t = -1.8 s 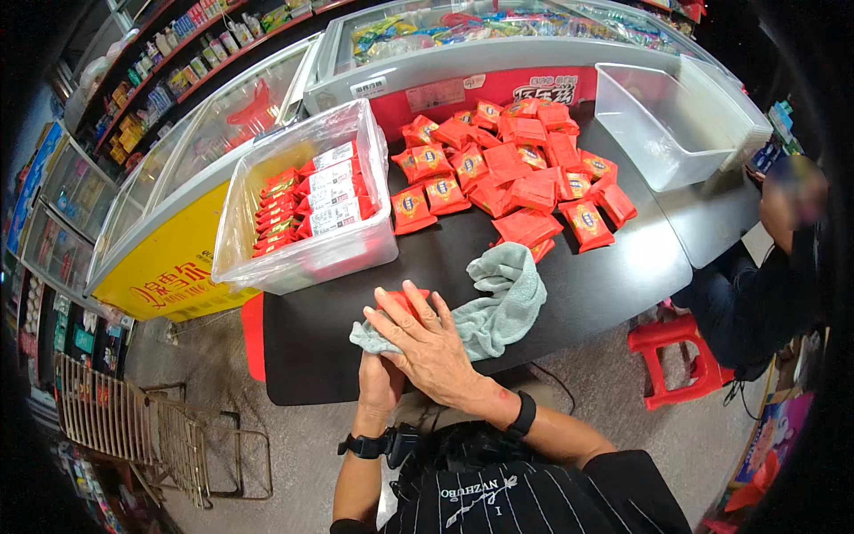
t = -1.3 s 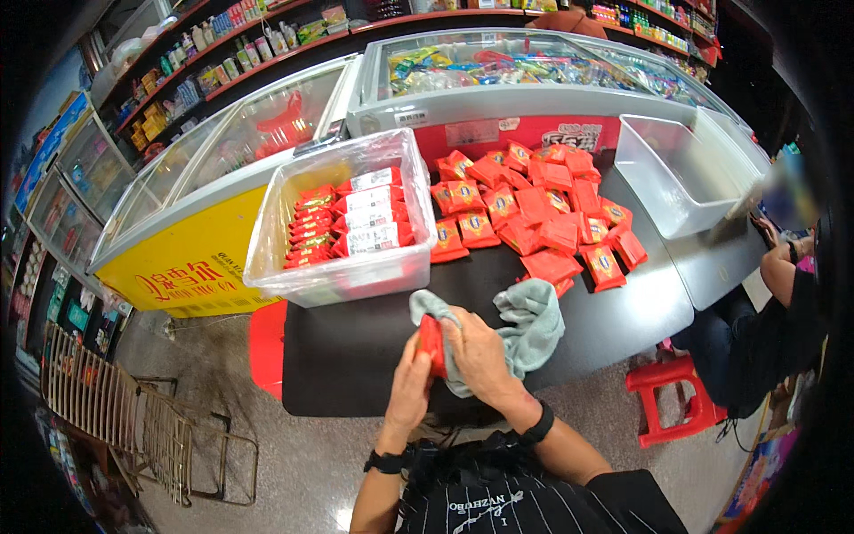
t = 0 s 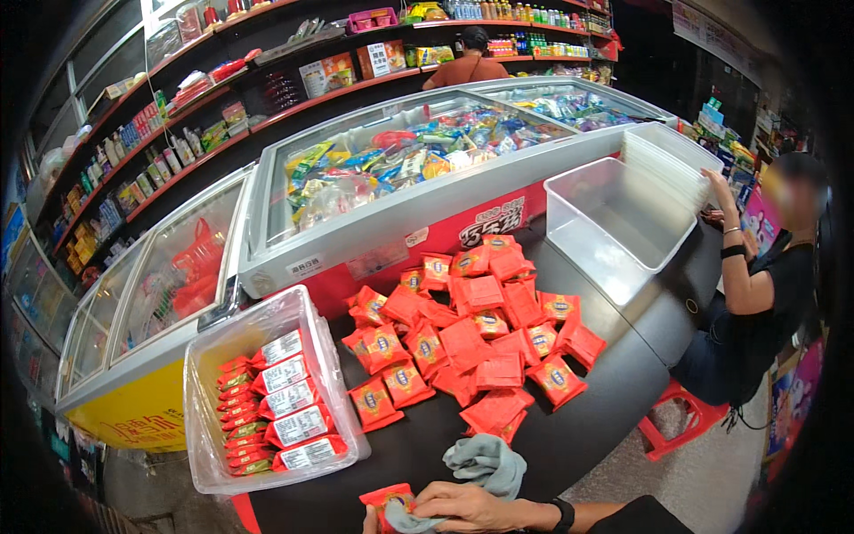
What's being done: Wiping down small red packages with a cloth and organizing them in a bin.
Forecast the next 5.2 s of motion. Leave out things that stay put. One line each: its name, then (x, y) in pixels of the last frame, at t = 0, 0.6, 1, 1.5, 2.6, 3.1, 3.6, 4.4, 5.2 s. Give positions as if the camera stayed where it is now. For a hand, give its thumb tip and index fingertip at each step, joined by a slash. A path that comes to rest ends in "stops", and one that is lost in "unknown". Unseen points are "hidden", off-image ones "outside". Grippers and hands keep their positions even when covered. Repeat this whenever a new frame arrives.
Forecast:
small red package: (390, 507) (380, 509) (402, 490) (284, 526) (392, 505) (394, 486) (390, 510) (400, 506) (411, 510)
left hand: (367, 511)/(387, 499) (357, 510)/(369, 486) (385, 505)/(396, 486) outside/(236, 518) (371, 498)/(388, 480) (369, 511)/(389, 481) (396, 517)/(389, 495) (370, 507)/(392, 485) (403, 524)/(391, 498)
right hand: (428, 525)/(413, 511) (432, 497)/(427, 470) (400, 524)/(388, 514) (408, 515)/(397, 507) (400, 493)/(386, 478) (402, 525)/(378, 516) (405, 494)/(392, 479) (417, 509)/(382, 491) (419, 519)/(421, 499)

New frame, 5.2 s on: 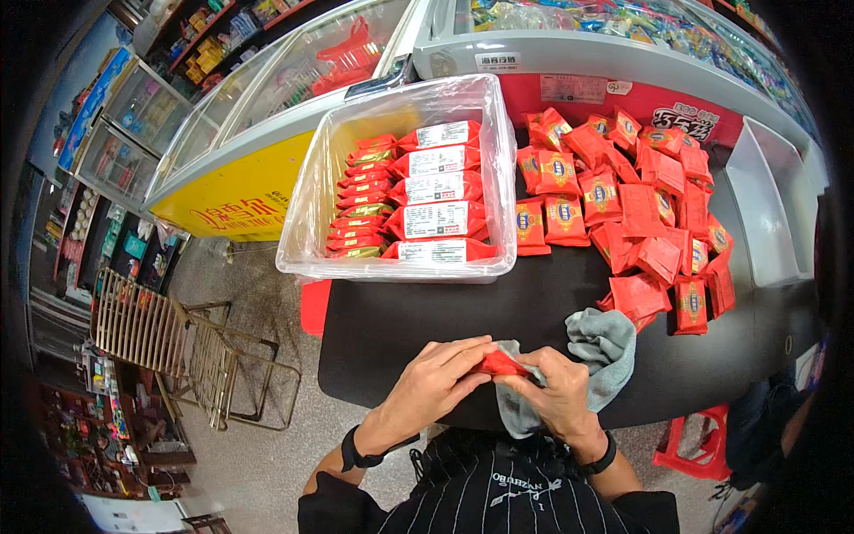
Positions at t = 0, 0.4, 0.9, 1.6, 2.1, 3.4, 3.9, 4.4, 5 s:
gray-green cloth: (594, 363) (590, 360) (590, 362) (593, 361) (591, 361) (582, 361) (557, 372) (595, 364) (593, 362)
small red package: (498, 364) (435, 334) (416, 215) (460, 258) (457, 255) (445, 251) stops
small red package: (528, 226) (528, 226) (528, 226) (528, 226) (528, 226) (539, 259) (529, 317) (546, 326) (497, 363)
left hand: (485, 376)/(495, 340) (419, 351)/(420, 313) (405, 240)/(401, 191) (460, 272)/(474, 255) (442, 255)/(456, 233) (538, 283)/(546, 231) (521, 333)/(532, 297) (490, 348)/(513, 328) (465, 343)/(495, 328)
right hand: (501, 379)/(518, 356) (507, 371)/(526, 363) (505, 375)/(521, 364) (505, 369)/(519, 359) (503, 368)/(516, 357) (514, 352)/(524, 339) (560, 357)/(562, 337) (501, 368)/(498, 330) (515, 367)/(515, 329)

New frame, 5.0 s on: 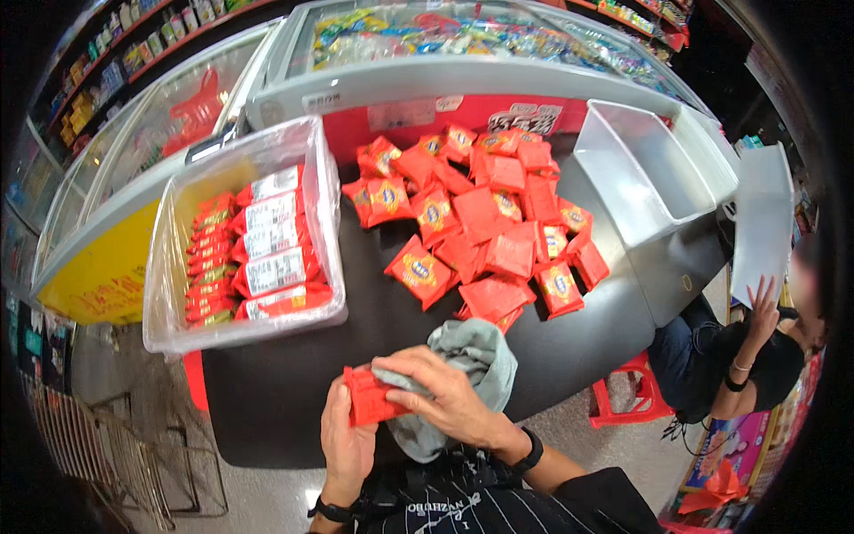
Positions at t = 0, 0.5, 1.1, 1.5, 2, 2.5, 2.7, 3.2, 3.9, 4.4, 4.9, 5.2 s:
gray-green cloth: (470, 370) (470, 371) (469, 376) (470, 376) (471, 377) (470, 371) (467, 373) (472, 369) (454, 397) stops
small red package: (374, 396) (366, 388) (366, 410) (362, 413) (365, 419) (372, 405) (383, 414) (393, 421) (258, 232) (301, 281) stops
left hand: (336, 385)/(363, 363) (321, 378)/(369, 347) (333, 399)/(369, 362) (341, 405)/(353, 352) (347, 397)/(364, 344) (348, 407)/(326, 350) (370, 436)/(387, 413) (381, 440)/(398, 414) (228, 259)/(244, 214) (284, 291)/(300, 262) (297, 294)/(307, 275) (289, 289)/(303, 271)
right hand: (392, 395)/(379, 360) (405, 414)/(388, 398) (378, 412)/(357, 373) (389, 400)/(373, 369) (389, 414)/(373, 366) (400, 402)/(378, 390) (410, 406)/(383, 403) (410, 406)/(405, 417) (425, 374)/(431, 386) (416, 377)/(421, 381) (414, 375)/(419, 377) (412, 373)/(426, 374)

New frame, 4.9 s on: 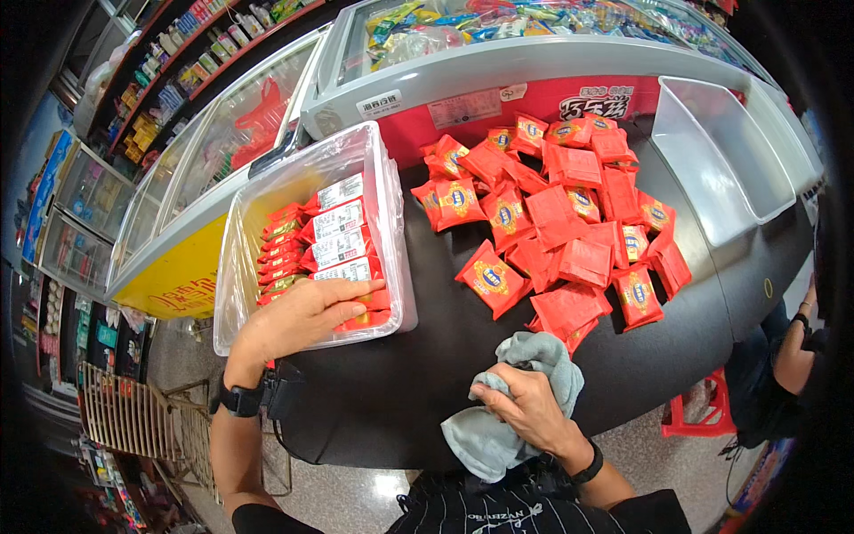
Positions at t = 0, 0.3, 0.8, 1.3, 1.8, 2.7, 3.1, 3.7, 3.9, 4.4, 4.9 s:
gray-green cloth: (510, 411) (509, 411) (506, 410) (507, 409) (509, 411) (512, 408) (509, 408) (519, 392) (524, 391) (517, 391) (507, 382)
small red package: (492, 279) (492, 279) (492, 279) (492, 279) (492, 279) (495, 273) (451, 371) (422, 393) (430, 391) (427, 387) (407, 383)
left hand: (360, 307)/(371, 287) (352, 302)/(367, 283) (327, 304)/(341, 269) (354, 302)/(358, 288) (347, 298)/(356, 283) (503, 295)/(496, 249) (463, 394)/(456, 350) (449, 406)/(418, 371) (460, 410)/(424, 368) (453, 405)/(423, 366) (425, 395)/(403, 370)
right hand: (476, 387)/(482, 388) (474, 385)/(489, 386) (478, 380)/(485, 382) (474, 387)/(478, 382) (477, 381)/(484, 380) (516, 366)/(506, 373) (519, 370)/(508, 341) (522, 359)/(523, 322) (526, 353)/(530, 321) (515, 353)/(520, 324) (496, 350)/(499, 324)

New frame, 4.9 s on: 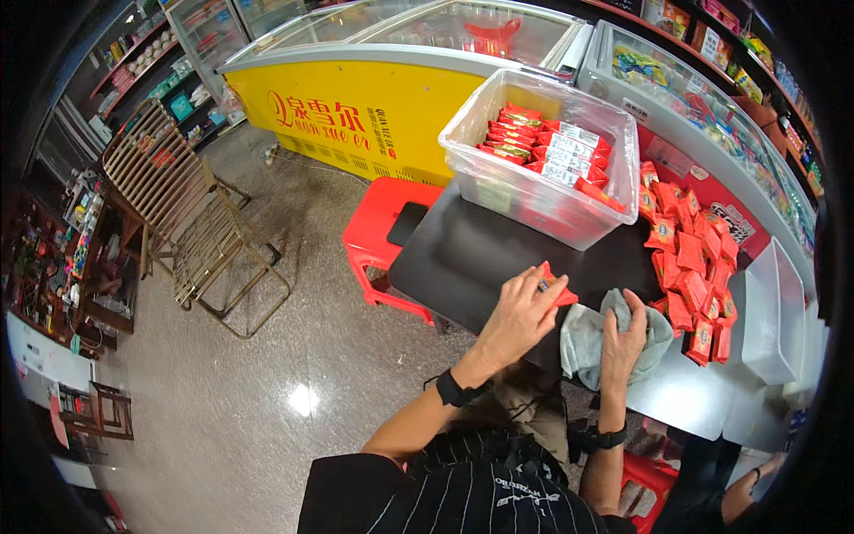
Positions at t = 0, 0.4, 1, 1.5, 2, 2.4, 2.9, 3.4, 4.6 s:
gray-green cloth: (603, 340) (603, 346) (632, 348) (637, 348) (636, 348) (641, 346) (635, 345) stops
small red package: (552, 287) (566, 302) (561, 321) (575, 316) (581, 300) (561, 305) (569, 313) (589, 315) (573, 296)
left hand: (551, 308)/(563, 273) (559, 297)/(566, 283) (551, 303)/(566, 295) (554, 301)/(571, 295) (558, 303)/(570, 288) (572, 318)/(561, 280) (580, 322)/(574, 283) (590, 332)/(589, 285) (563, 306)/(561, 278)
right hand: (614, 310)/(628, 292) (628, 315)/(631, 304) (576, 312)/(582, 280) (587, 318)/(593, 303) (595, 322)/(612, 298) (573, 327)/(577, 297) (592, 307)/(588, 289) (627, 297)/(629, 272) (573, 318)/(574, 298)

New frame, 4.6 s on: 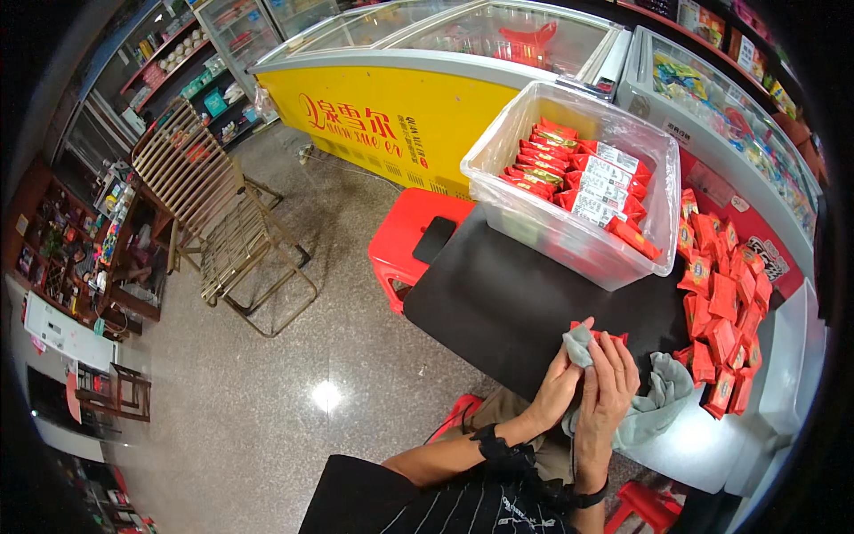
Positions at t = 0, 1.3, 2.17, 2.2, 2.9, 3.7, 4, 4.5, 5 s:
gray-green cloth: (650, 403) (659, 399) (641, 403) (639, 404) (635, 406) (692, 389) (681, 381) stops
small red package: (596, 339) (617, 384) (652, 197) (644, 196) (642, 228) (656, 225) (637, 223) (638, 225) (629, 223)
left hand: (585, 347)/(587, 315) (592, 396)/(622, 340) (618, 181)/(635, 161) (614, 179)/(629, 161) (633, 228)/(628, 220) (592, 275)/(617, 254) (637, 220)/(637, 206) (629, 231)/(633, 214) (622, 219)/(624, 204)
right hand: (592, 364)/(597, 342) (640, 354)/(624, 352) (617, 353)/(602, 360) (616, 353)/(601, 360) (614, 353)/(600, 361) (736, 378)/(727, 358) (620, 370)/(657, 337) outside outside

